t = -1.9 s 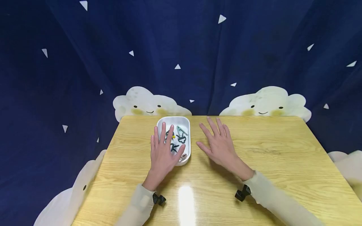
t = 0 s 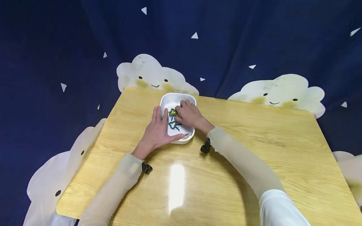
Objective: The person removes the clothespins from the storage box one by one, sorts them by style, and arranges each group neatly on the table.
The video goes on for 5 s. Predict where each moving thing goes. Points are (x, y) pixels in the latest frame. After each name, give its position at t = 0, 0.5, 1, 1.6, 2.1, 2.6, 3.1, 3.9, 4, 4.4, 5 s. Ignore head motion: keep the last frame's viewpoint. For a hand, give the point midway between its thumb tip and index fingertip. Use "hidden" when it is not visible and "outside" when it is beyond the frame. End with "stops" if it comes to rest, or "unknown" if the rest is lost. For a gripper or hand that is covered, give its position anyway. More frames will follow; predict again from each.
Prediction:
dark green cloud-shaped clothespin: (173, 113) (172, 114) (173, 114) (175, 112) (186, 111) (196, 109) (206, 106) (211, 112) stops
right hand: (177, 115) (176, 115) (178, 117) (179, 115) (189, 113) (199, 111) (208, 109) (214, 114) stops

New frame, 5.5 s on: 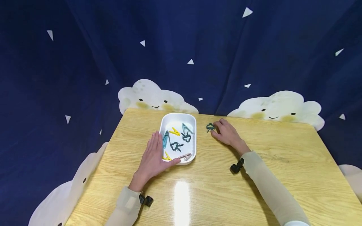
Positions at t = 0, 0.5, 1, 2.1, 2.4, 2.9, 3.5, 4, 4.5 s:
right hand: (214, 128) (214, 127) (209, 126) (188, 130) (187, 133) (189, 139) stops

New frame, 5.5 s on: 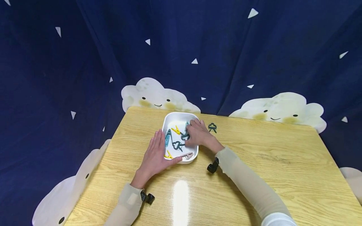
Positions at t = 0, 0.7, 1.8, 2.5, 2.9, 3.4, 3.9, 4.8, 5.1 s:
dark green cloud-shaped clothespin: (185, 136) (185, 133) (194, 125) (208, 122) (216, 124) (227, 126) (224, 128) stops
right hand: (189, 139) (189, 134) (198, 124) (211, 123) (219, 124) (229, 127) (226, 129) stops

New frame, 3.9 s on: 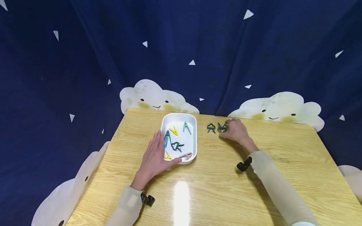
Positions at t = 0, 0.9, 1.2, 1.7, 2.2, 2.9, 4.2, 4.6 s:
right hand: (225, 129) (225, 132) (224, 129) (224, 129) (224, 129) (216, 130) (179, 144) (178, 146)

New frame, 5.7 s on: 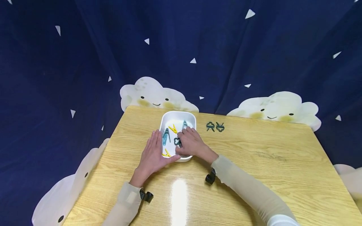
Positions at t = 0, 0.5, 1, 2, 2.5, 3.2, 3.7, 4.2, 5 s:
dark green cloud-shaped clothespin: (178, 142) (178, 142) (178, 143) (177, 141) (178, 140) (177, 141) (178, 142) (180, 139) (198, 130)
right hand: (180, 143) (180, 145) (181, 145) (180, 145) (181, 144) (183, 146) (183, 146) (185, 142) (202, 132)

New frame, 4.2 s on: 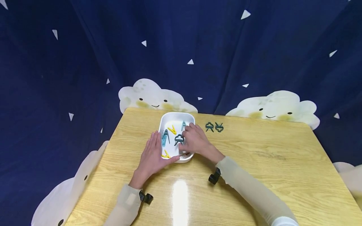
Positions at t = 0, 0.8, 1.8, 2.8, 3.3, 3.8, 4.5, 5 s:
dark green cloud-shaped clothespin: (179, 139) (196, 131) (222, 129) (229, 128) stops
right hand: (184, 142) (201, 133) (225, 130) (232, 129) (233, 130) (232, 129) (217, 129) (197, 132)

